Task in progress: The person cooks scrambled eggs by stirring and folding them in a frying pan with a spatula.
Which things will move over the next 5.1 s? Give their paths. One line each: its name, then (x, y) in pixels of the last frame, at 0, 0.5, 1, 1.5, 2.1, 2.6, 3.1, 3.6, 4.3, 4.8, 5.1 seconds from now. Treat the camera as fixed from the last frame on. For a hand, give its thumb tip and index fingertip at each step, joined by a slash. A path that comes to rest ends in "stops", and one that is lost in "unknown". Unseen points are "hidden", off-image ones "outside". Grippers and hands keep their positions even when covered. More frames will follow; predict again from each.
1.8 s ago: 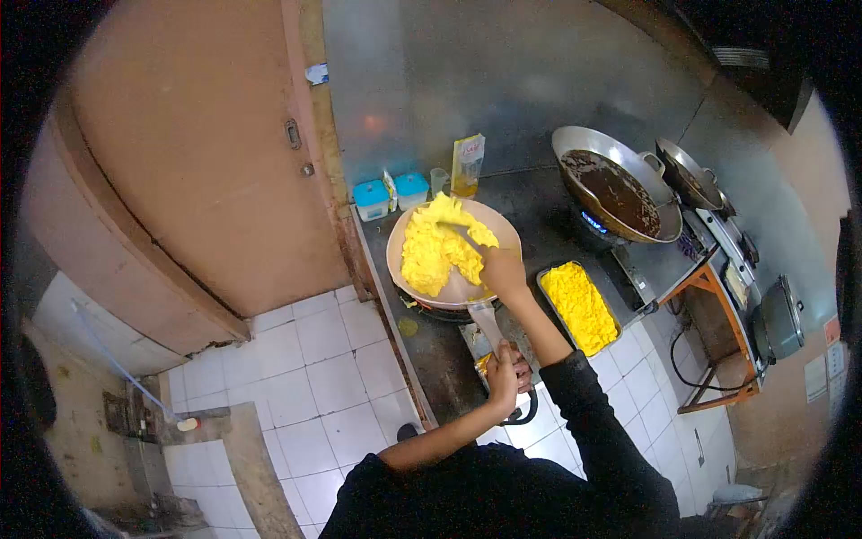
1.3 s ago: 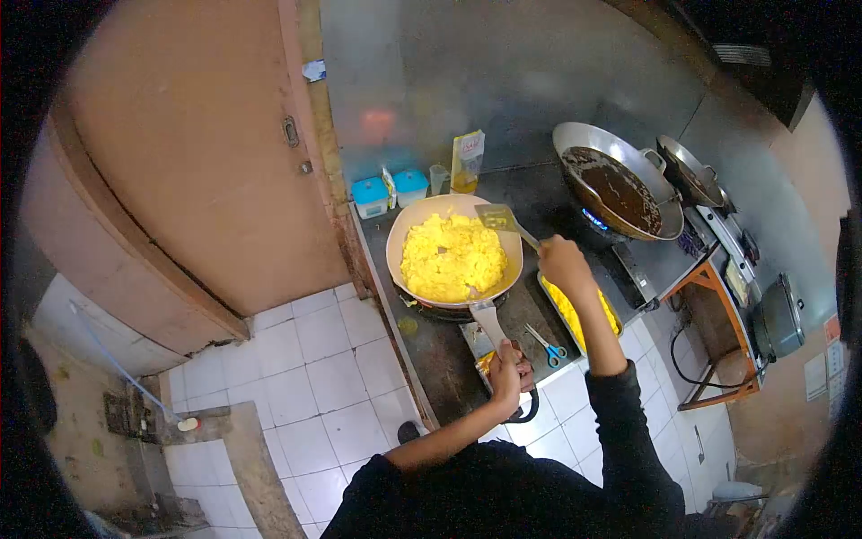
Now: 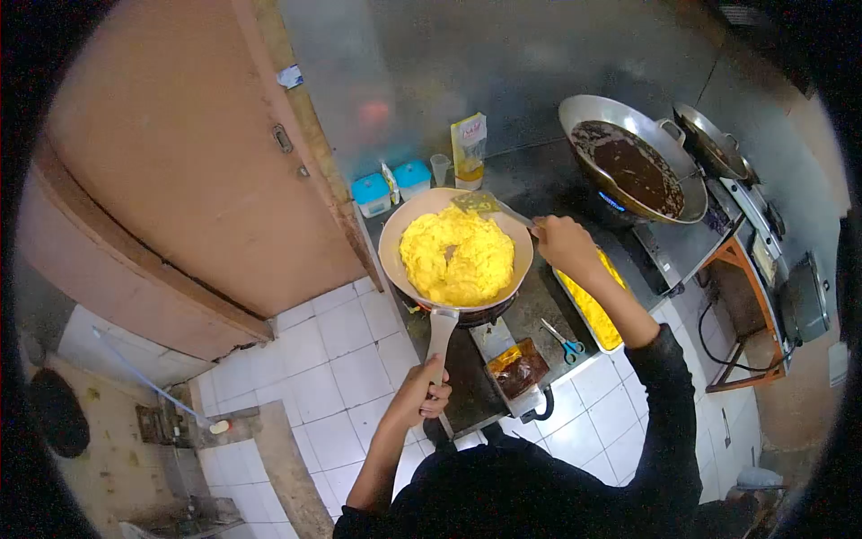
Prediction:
grey spatula: (504, 210) (434, 229) (479, 234) (506, 279) (458, 237) (516, 226) (479, 248) (488, 287) (478, 221) (471, 260) (464, 257)
loose heap of scrambled eggs: (457, 256) (466, 253) (463, 249) (452, 256) (443, 253) (447, 261) (439, 268) (436, 271) (449, 258) stops
left hand: (439, 356)/(443, 377) (403, 346)/(401, 368) (401, 339)/(400, 363) (435, 354)/(442, 376) (473, 360)/(484, 377) (505, 355)/(518, 372) (500, 353)/(512, 370) (500, 352)/(514, 370) (461, 359)/(469, 382) (424, 353)/(429, 374) (434, 358)/(440, 379)
right hand: (541, 236)/(542, 231) (459, 206)/(458, 209) (521, 243)/(523, 242) (547, 292)/(547, 282) (480, 260)/(481, 252) (525, 244)/(535, 244) (490, 252)/(489, 248) (516, 308)/(512, 296) (507, 235)/(505, 233) (535, 260)/(512, 247) (497, 278)/(498, 271)

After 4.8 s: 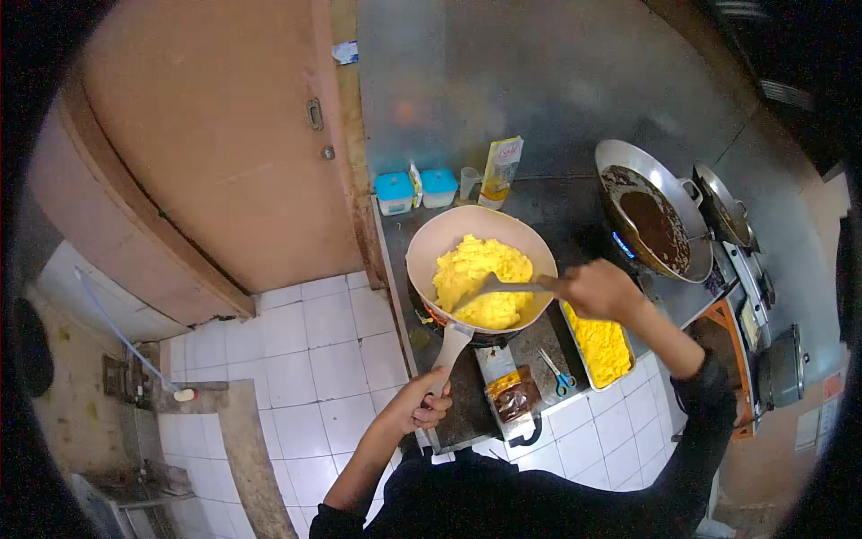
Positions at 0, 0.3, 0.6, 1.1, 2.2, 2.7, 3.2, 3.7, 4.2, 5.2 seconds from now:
grey spatula: (509, 286) (496, 279) (546, 278) (501, 285) (514, 288) (517, 293) (523, 267) (512, 256) (475, 245) (482, 261)
loose heap of scrambled eggs: (483, 279) (475, 279) (472, 282) (468, 270) (467, 274) (466, 284) (459, 277) (458, 274) (476, 282) (485, 274)
left hand: (445, 370)/(445, 391) (453, 376)/(455, 398) (459, 376)/(464, 398) (494, 381)/(503, 401) (501, 381)/(509, 403) (503, 381)/(512, 401) (513, 378)/(522, 398) (489, 379)/(495, 403) (445, 369)/(443, 391) (440, 365)/(435, 386)
right hand: (571, 298)/(551, 281) (525, 306)/(526, 299) (590, 282)/(586, 280) (520, 318)/(522, 297) (534, 315)/(534, 305) (545, 312)/(540, 298) (537, 296)/(540, 290) (549, 280)/(538, 262) (522, 223)/(494, 226) (511, 236)/(499, 236)

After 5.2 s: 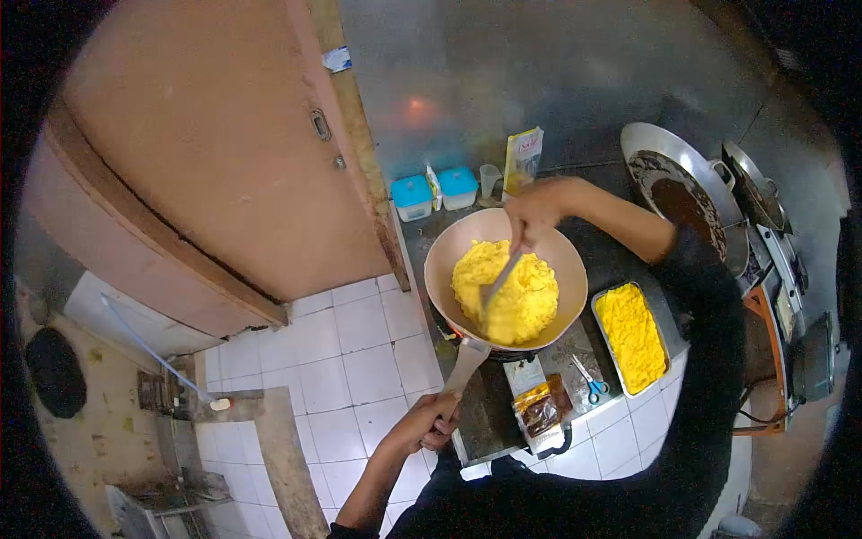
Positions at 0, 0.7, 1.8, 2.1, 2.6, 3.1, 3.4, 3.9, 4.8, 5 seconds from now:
beige frying pan: (505, 278) (501, 283) (498, 294) (496, 293) (500, 296) (497, 299) (501, 298) (501, 296) (493, 297) (494, 297)
grey spatula: (501, 276) (580, 315) (566, 307) (558, 268) (529, 315) (576, 269) (580, 280) (578, 297) (536, 297) (512, 323)
loose heap of scrambled eggs: (505, 290) (498, 292) (493, 304) (499, 287) (488, 309) (496, 300) (498, 298) (496, 305) (482, 294) (476, 308)
left hand: (458, 392)/(453, 413) (488, 402)/(494, 424) (527, 406)/(536, 427) (531, 403)/(539, 425) (525, 404)/(534, 421) (519, 407)/(528, 425) (517, 406)/(528, 425) (520, 405)/(531, 423) (528, 403)/(530, 429) (529, 404)/(534, 427)
right hand: (532, 248)/(519, 247) (630, 324)/(626, 320) (596, 335)/(592, 329) (571, 276)/(579, 272) (559, 349)/(552, 326) (610, 305)/(607, 286) (606, 310)/(601, 287) (603, 318)/(609, 316) (539, 325)/(531, 298) (531, 373)/(538, 339)

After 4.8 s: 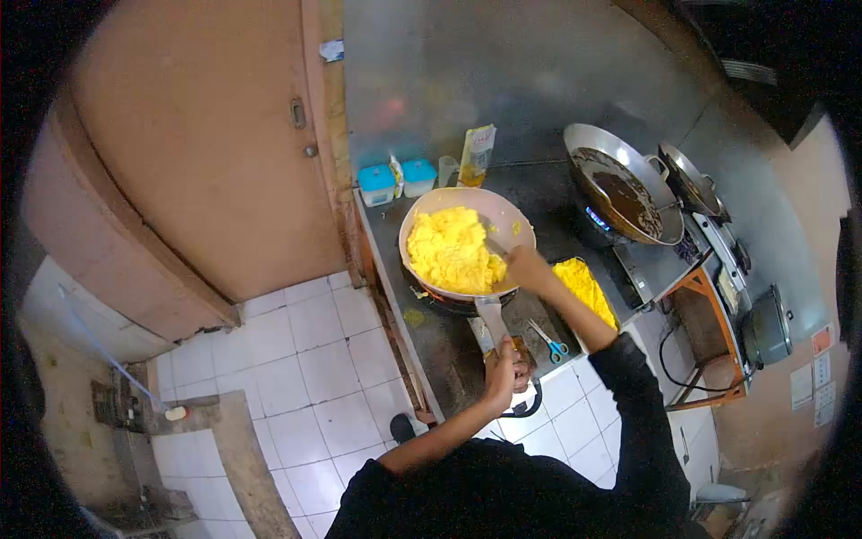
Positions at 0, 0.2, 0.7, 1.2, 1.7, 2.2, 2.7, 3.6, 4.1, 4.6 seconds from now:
grey spatula: (500, 251) (484, 266) (501, 289) (538, 234) (506, 240) (534, 265) (537, 229) (518, 247) (530, 230) (518, 237)
loose heap of scrambled eggs: (453, 251) (453, 255) (453, 252) (463, 242) (456, 246) (471, 252) (471, 242) (492, 243) (491, 243) (483, 247)
left hand: (506, 336)/(511, 361) (507, 337)/(515, 360) (501, 336)/(513, 360) (500, 338)/(508, 360) (486, 336)/(489, 359) (484, 336)/(490, 358) (484, 335)/(490, 357) (441, 322)/(441, 345) (463, 335)/(476, 356) (484, 346)/(509, 366)
right hand: (504, 275)/(495, 252) (505, 310)/(508, 278) (532, 299)/(525, 291) (559, 260)/(560, 262) (517, 249)/(512, 250) (573, 290)/(564, 274) (562, 254)/(563, 255) (565, 253)/(558, 245) (566, 243)/(568, 245) (539, 260)/(537, 259)

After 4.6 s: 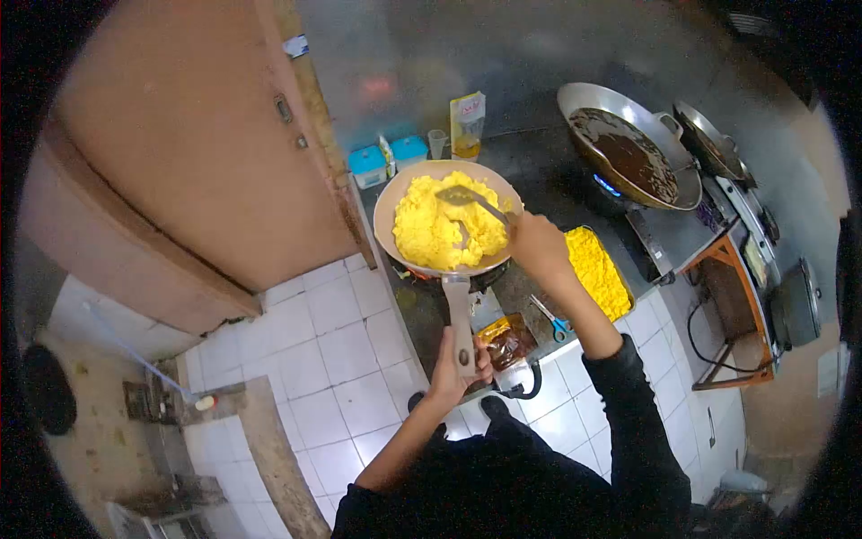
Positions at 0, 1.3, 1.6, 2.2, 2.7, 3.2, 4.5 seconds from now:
beige frying pan: (448, 220) (468, 220) (458, 218) (446, 213) (443, 210) (442, 204) (440, 214)
grey spatula: (486, 206) (535, 219) (502, 185) (504, 172) (444, 182) (423, 184) (467, 226)
loose heap of scrambled eggs: (446, 221) (470, 227) (453, 225) (440, 218) (442, 225) (443, 222) (427, 230)
left hand: (449, 327)/(478, 349) (535, 400)/(531, 415) (457, 327)/(485, 330) (473, 311)/(493, 334) (485, 305)/(506, 329) (439, 310)/(442, 338) (488, 312)/(502, 334)
right hand: (512, 230)/(511, 229) (554, 251)/(555, 252) (541, 194)/(523, 182) (558, 201)/(544, 184) (493, 197)/(490, 186) (453, 167)/(449, 163) (515, 271)/(504, 245)

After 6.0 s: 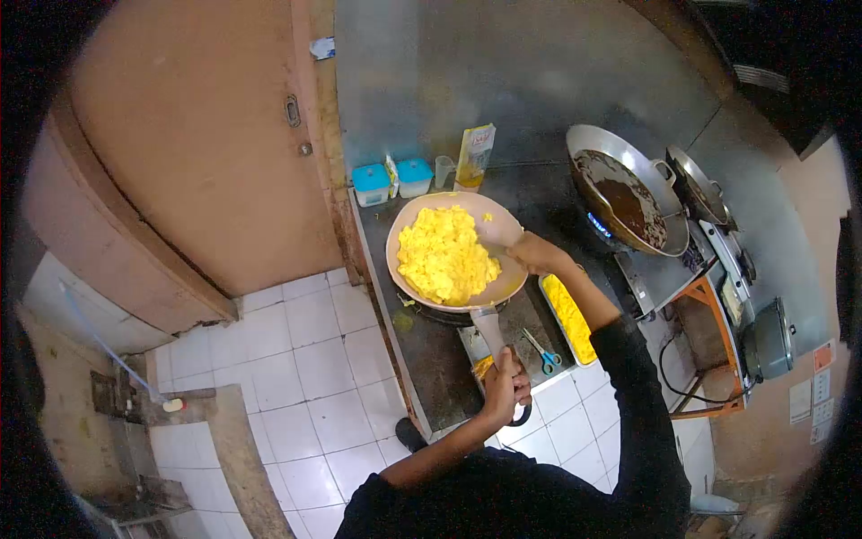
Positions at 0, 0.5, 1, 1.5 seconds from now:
grey spatula: (498, 247) (477, 282) (479, 293) (538, 241)
right hand: (503, 261)/(507, 251) (527, 327)/(516, 299) (501, 321)/(503, 322) (559, 266)/(564, 266)

